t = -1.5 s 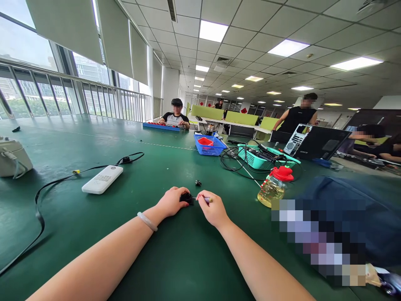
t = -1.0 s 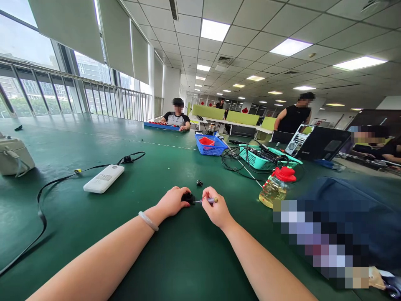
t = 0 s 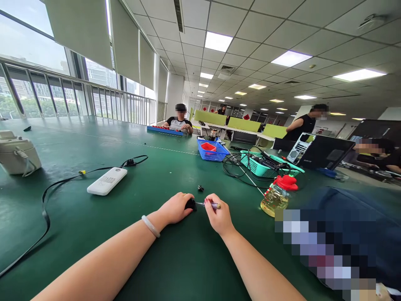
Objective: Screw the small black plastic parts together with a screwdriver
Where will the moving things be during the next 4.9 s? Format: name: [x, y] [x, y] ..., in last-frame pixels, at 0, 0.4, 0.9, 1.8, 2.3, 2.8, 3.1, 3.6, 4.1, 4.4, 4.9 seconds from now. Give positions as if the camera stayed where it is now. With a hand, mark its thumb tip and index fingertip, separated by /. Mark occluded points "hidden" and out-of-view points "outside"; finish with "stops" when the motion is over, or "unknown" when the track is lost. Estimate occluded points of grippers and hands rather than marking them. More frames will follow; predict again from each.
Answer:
clear-handled screwdriver: [209, 205] [213, 203] [219, 194] [208, 196] [201, 199] [214, 194] [213, 196] [212, 198] stops
larger black plastic housing: [191, 204] [193, 203] [191, 203] [191, 206] [189, 203] [186, 201] [186, 212] [118, 200] [112, 200] [112, 200] [105, 202]
small black plastic insert: [200, 188] [200, 188] [200, 188] [200, 188] [192, 192] hidden hidden hidden hidden hidden hidden
left hand: [192, 209]/[195, 199] [193, 207]/[198, 198] [184, 194]/[189, 190] [198, 210]/[199, 198] [179, 200]/[181, 191] [189, 204]/[191, 201] [191, 215]/[193, 213] [123, 201]/[127, 199] [109, 190]/[112, 185] [109, 196]/[118, 191] [101, 191]/[97, 193]
right hand: [206, 200]/[206, 206] [213, 196]/[212, 203] [217, 191]/[216, 196] [206, 197]/[204, 194] [200, 204]/[196, 201] [219, 191]/[213, 195] [216, 193]/[211, 197] [214, 195]/[209, 199] [211, 197]/[207, 200] stops

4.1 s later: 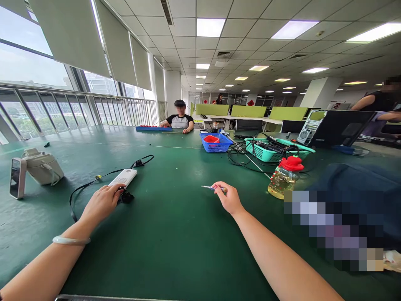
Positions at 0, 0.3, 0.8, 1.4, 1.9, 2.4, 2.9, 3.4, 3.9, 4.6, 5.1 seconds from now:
clear-handled screwdriver: [214, 188] [214, 188] [214, 189] [214, 189] [213, 190] [212, 190] [212, 188] [216, 189] [178, 201] [162, 217] [166, 209]
larger black plastic housing: [127, 198] [127, 198] [120, 200] [121, 201] [123, 201] [122, 197] [140, 197] [200, 194] stops
left hand: [122, 189]/[124, 185] [123, 194]/[130, 190] [116, 191]/[113, 194] [116, 206]/[116, 198] [116, 195]/[117, 183] [125, 200]/[128, 189] [143, 199]/[145, 198] [200, 194]/[207, 189] [198, 195]/[205, 191] [199, 195]/[205, 195] [198, 195]/[205, 194]
right hand: [215, 186]/[212, 189] [214, 186]/[211, 189] [214, 186]/[211, 190] [213, 187]/[210, 190] [213, 188]/[210, 191] [213, 188]/[210, 191] [212, 188]/[209, 190] [213, 186]/[212, 191] [184, 223]/[174, 224] [173, 229]/[164, 227] [174, 221]/[163, 218]

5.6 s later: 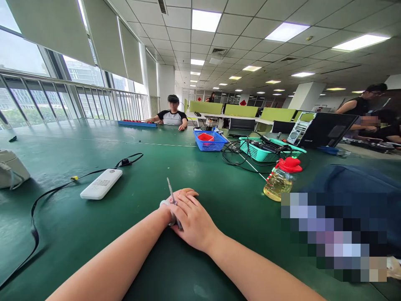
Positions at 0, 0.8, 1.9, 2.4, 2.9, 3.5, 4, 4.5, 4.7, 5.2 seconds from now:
clear-handled screwdriver: [174, 203] [205, 205] [194, 220] [208, 199] [211, 193] [212, 196] [206, 201] [211, 194] [222, 185] [217, 189]
left hand: [191, 203]/[199, 196] [190, 201]/[191, 192] [187, 200]/[191, 193] [189, 200]/[191, 190] [190, 204]/[193, 192] [190, 206]/[194, 193] [190, 206]/[194, 193] [192, 199]/[195, 189] [185, 191]/[191, 181] [191, 198]/[192, 186]
right hand: [173, 221]/[167, 203] [202, 198]/[199, 210] [190, 219]/[192, 221] [201, 195]/[202, 203] [208, 184]/[208, 194] [207, 185]/[209, 200] [201, 194]/[203, 205] [209, 183]/[209, 195] [219, 178]/[218, 187] [213, 181]/[213, 190]

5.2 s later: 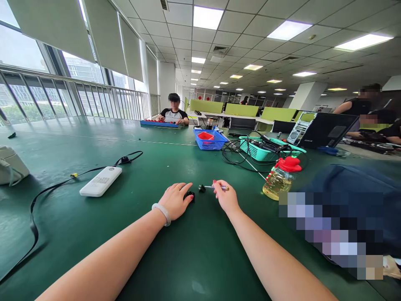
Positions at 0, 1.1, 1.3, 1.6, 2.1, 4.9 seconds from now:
larger black plastic housing: [190, 196] [149, 213] [116, 200] [97, 205] [98, 204] [90, 204]
left hand: [191, 196]/[192, 185] [153, 214]/[158, 208] [119, 200]/[123, 193] [90, 189]/[92, 185] [100, 195]/[95, 196] [92, 203]/[93, 197]
right hand: [213, 180]/[213, 189] [221, 176]/[217, 187] [219, 177]/[216, 187] [219, 177]/[216, 188] [216, 178]/[214, 189] unknown

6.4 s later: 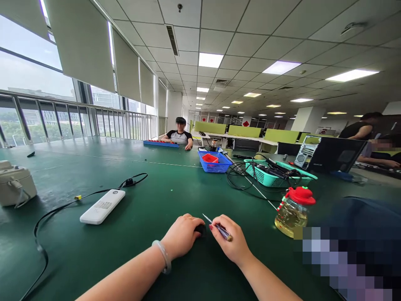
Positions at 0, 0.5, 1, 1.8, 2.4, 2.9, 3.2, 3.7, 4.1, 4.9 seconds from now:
clear-handled screwdriver: [218, 227] [216, 219] [212, 227] [215, 252] [210, 255] [204, 266] [205, 266] [205, 266] [209, 261] [223, 229]
right hand: [212, 226]/[212, 230] [213, 231]/[209, 219] [208, 235]/[202, 227] [210, 244]/[211, 258] [202, 246]/[207, 261] [194, 262]/[201, 271] [195, 262]/[203, 272] [196, 259]/[203, 271] [199, 251]/[204, 265] [218, 236]/[214, 232]

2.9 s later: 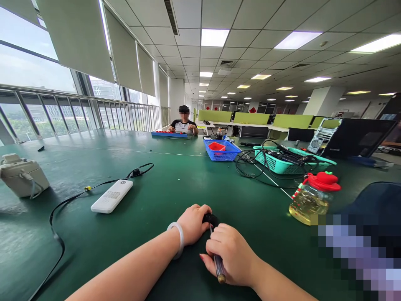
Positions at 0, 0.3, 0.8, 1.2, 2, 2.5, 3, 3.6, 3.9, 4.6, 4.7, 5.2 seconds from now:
clear-handled screwdriver: [217, 255] [218, 254] [218, 255] [221, 250] [238, 218] [226, 244] [221, 234] [220, 237] [218, 239] [216, 245] stops
larger black plastic housing: [211, 220] [211, 219] [211, 220] [211, 220] [209, 219] [205, 218] [203, 213] [205, 215] stops
left hand: [207, 224]/[211, 214] [208, 225]/[211, 215] [207, 225]/[211, 215] [208, 225]/[212, 214] [211, 225]/[214, 211] [210, 227]/[212, 214] [204, 219]/[207, 207] stops
right hand: [206, 251]/[213, 259] [207, 251]/[215, 260] [208, 248]/[216, 259] [211, 240]/[216, 253] [232, 226]/[228, 222] [217, 239]/[221, 249] [217, 229]/[214, 238] [212, 233]/[215, 241] [209, 236]/[214, 241] [207, 238]/[212, 245] [207, 237]/[211, 245] [209, 235]/[214, 246]

